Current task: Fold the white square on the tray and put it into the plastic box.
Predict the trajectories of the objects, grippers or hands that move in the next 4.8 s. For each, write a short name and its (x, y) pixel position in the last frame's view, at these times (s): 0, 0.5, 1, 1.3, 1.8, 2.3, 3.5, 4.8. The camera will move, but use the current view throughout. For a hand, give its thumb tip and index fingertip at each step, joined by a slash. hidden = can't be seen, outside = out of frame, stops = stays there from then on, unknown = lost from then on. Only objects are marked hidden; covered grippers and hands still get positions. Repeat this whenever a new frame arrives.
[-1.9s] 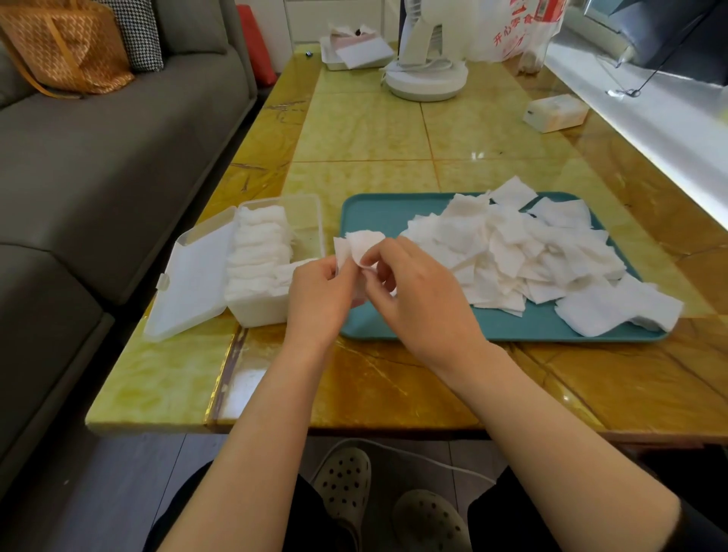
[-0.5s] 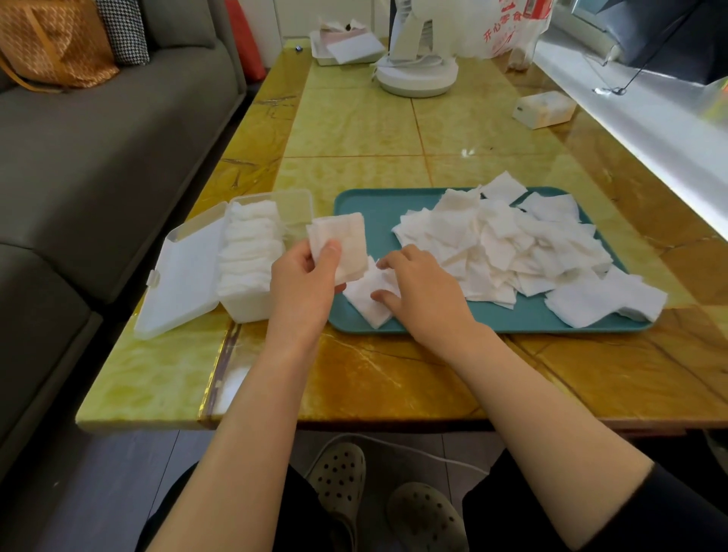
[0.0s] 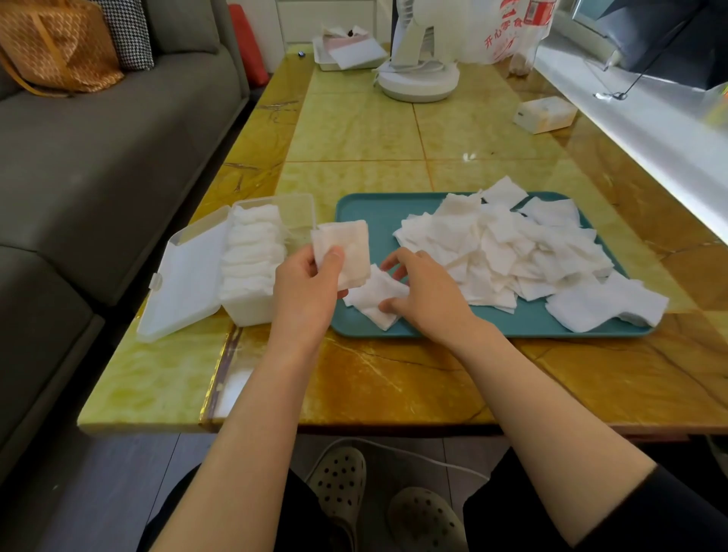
stack of white cotton squares: (344, 252) (349, 253) (350, 254) (350, 255) (352, 257) (369, 267) (351, 258) (341, 261)
white cotton square: (377, 295) (378, 296) (375, 294) (377, 295) (410, 241) (386, 261) hidden hidden
left hand: (334, 243)/(343, 237) (341, 244)/(352, 241) (342, 244)/(351, 239) (343, 245)/(353, 239) (347, 249)/(359, 249) (373, 257)/(391, 259) (352, 247)/(357, 251) (355, 258)/(356, 260)
right hand: (378, 303)/(381, 267) (379, 296)/(372, 264) (376, 285)/(366, 259) (370, 280)/(366, 267) (407, 235)/(417, 225) (379, 261)/(384, 254) (411, 293)/(412, 264) (354, 272)/(356, 295)

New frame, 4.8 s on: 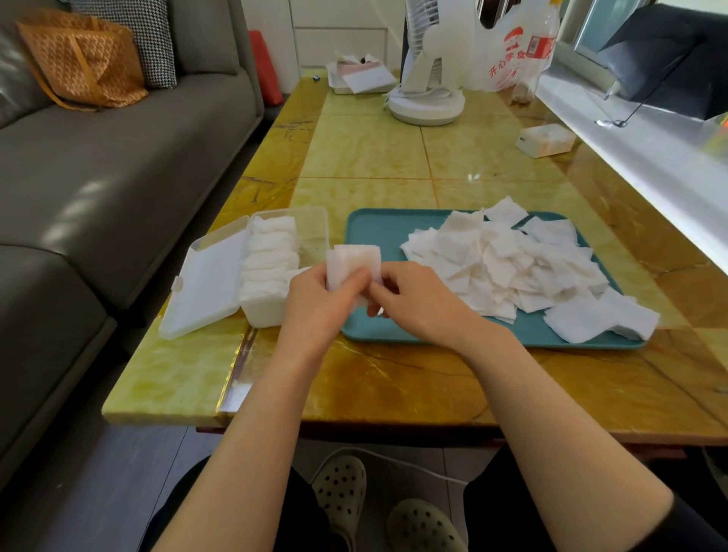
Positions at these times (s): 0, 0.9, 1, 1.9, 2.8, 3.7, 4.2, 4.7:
stack of white cotton squares: (354, 267) (345, 274) (341, 276) (376, 283) (310, 219) (302, 263) (309, 261) (309, 261)
white cotton square: (423, 246) (402, 243) (394, 241) (385, 274) hidden hidden hidden hidden
left hand: (366, 266)/(368, 267) (352, 263)/(352, 262) (349, 264)/(349, 262) (396, 271)/(405, 272) (308, 286)/(305, 273) (310, 281)/(306, 276) (308, 283)/(307, 279) (395, 315)/(401, 294)
right hand: (365, 279)/(366, 300) (415, 241)/(417, 223) (412, 232)/(403, 231) (383, 264)/(390, 268) (311, 222)/(320, 208) (303, 253)/(305, 264) (385, 243)/(378, 228) (451, 267)/(451, 258)

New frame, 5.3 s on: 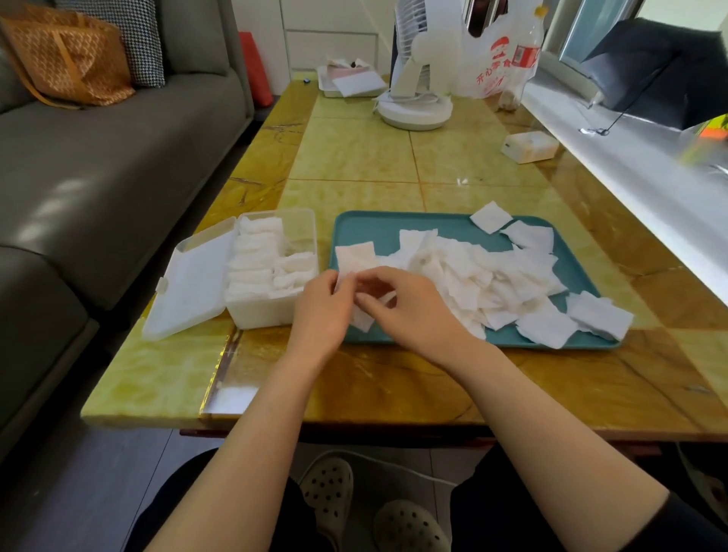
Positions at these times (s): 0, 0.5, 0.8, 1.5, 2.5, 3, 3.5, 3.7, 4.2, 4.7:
stack of white cotton squares: (357, 262) (379, 278) (376, 278) (373, 289) (376, 268) (369, 264) (367, 268) (368, 270) (377, 253) (364, 266)
left hand: (350, 267)/(362, 285) (365, 273)/(373, 282) (370, 288)/(366, 289) (361, 274)/(355, 285) (335, 255)/(347, 277) (342, 252)/(358, 267) (353, 258)/(360, 267) (359, 259)/(359, 274) (342, 258)/(343, 260) (340, 247)/(350, 253)
right hand: (356, 290)/(348, 279) (386, 256)/(387, 269) (395, 250)/(394, 261) (377, 273)/(369, 272) (411, 243)/(412, 234) (382, 270)/(381, 267) (379, 268)/(384, 265) (369, 274)/(378, 273) (404, 240)/(413, 224) (368, 272)/(364, 263)

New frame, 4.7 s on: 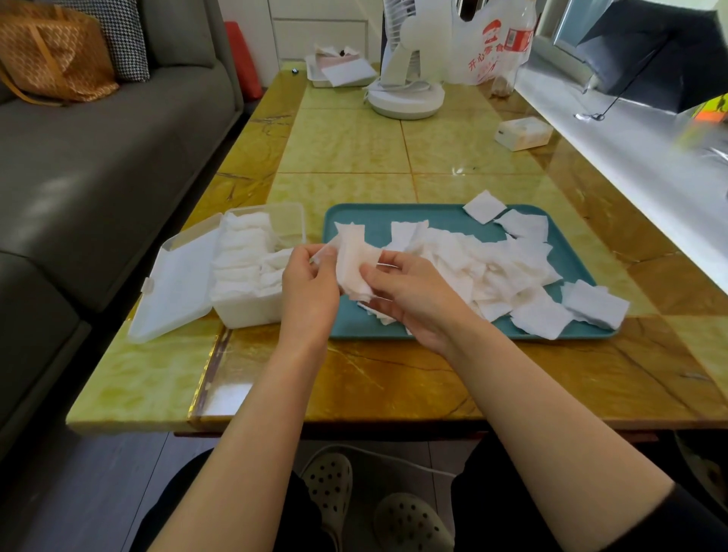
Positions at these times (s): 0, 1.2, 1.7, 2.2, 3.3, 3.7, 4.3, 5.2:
stack of white cotton squares: (354, 261) (357, 269) (348, 276) (360, 268) (372, 252) (369, 257) stops
left hand: (328, 242)/(338, 248) (334, 248)/(347, 250) (337, 256)/(342, 258) (341, 259)/(350, 253) (349, 244)/(376, 245) (348, 250)/(372, 252) (344, 259)/(360, 258) (348, 249)/(368, 261)
right hand: (358, 267)/(354, 257) (363, 261)/(361, 258) (343, 274)/(343, 272) (366, 258)/(363, 253) (378, 250)/(373, 250) (376, 254)/(375, 254) (377, 251)/(374, 247) (374, 254)/(381, 254)

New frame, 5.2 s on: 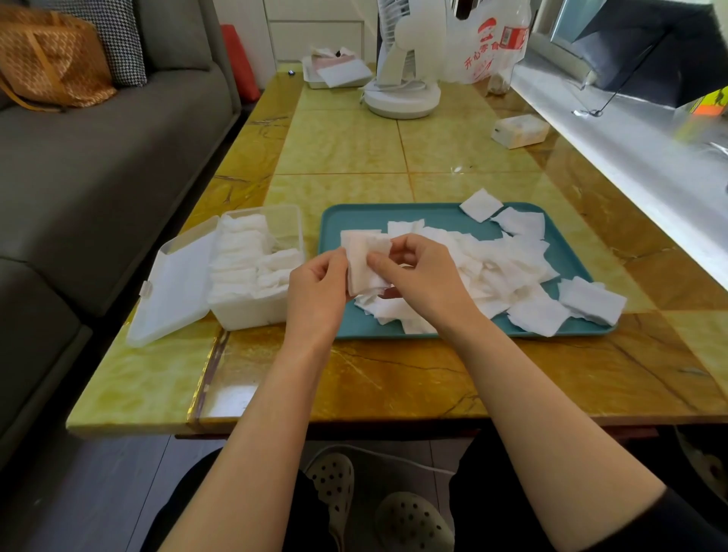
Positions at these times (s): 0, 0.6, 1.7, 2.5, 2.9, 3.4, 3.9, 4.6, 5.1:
stack of white cotton squares: (365, 261) (362, 263) (351, 267) (343, 266) (347, 270) (340, 272) (361, 264) (365, 263) (366, 267)
white cotton square: hidden hidden (412, 237) (422, 267) (402, 264) (390, 234) (370, 256) hidden hidden
left hand: (343, 249)/(363, 261) (361, 254)/(368, 257) (348, 257)/(352, 263) (339, 257)/(343, 272) (343, 260)/(348, 270) (334, 262)/(334, 267) (364, 252)/(373, 255) (347, 254)/(370, 259) (360, 274)/(369, 265)
right hand: (369, 254)/(376, 254) (376, 249)/(388, 233) (406, 238)/(426, 227) (446, 275)/(451, 271) (390, 268)/(402, 254) (399, 238)/(402, 246) (370, 259)/(389, 240) (373, 260)/(381, 264) (370, 280)/(383, 237)

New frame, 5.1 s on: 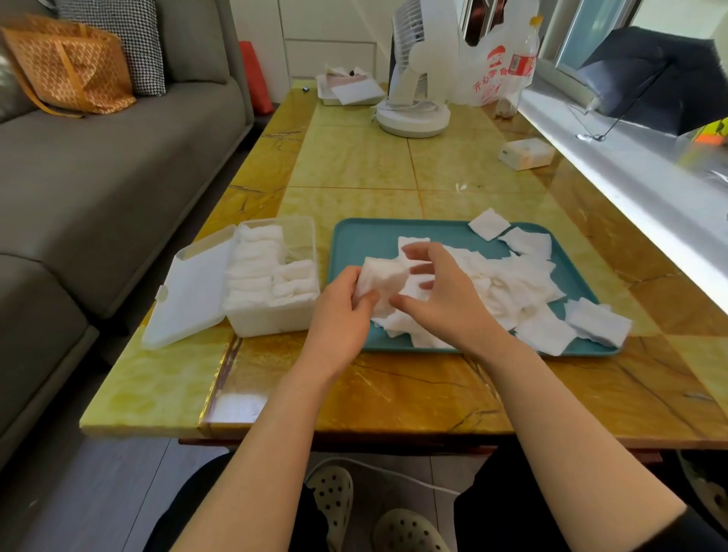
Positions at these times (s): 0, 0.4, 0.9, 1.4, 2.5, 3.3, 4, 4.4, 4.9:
stack of white cotton squares: (381, 281) (349, 262) (283, 258) (290, 265) (295, 259) stops
white cotton square: hidden hidden hidden hidden (376, 281) (372, 297) (383, 303) (382, 300) (356, 287)
left hand: (374, 287)/(383, 279) (330, 269)/(333, 260) (283, 284)/(279, 269) (286, 282)/(283, 267) (366, 302)/(370, 301) (351, 271)/(374, 291) (363, 264)/(377, 304) (387, 294)/(392, 294) (354, 279)/(354, 283)
right hand: (384, 294)/(397, 252) (359, 249)/(360, 245) (302, 246)/(300, 263) (292, 260)/(302, 271) (384, 276)/(386, 277) (382, 273)/(386, 278) (383, 283)/(387, 284) (377, 286)/(380, 285) (392, 329)/(391, 297)

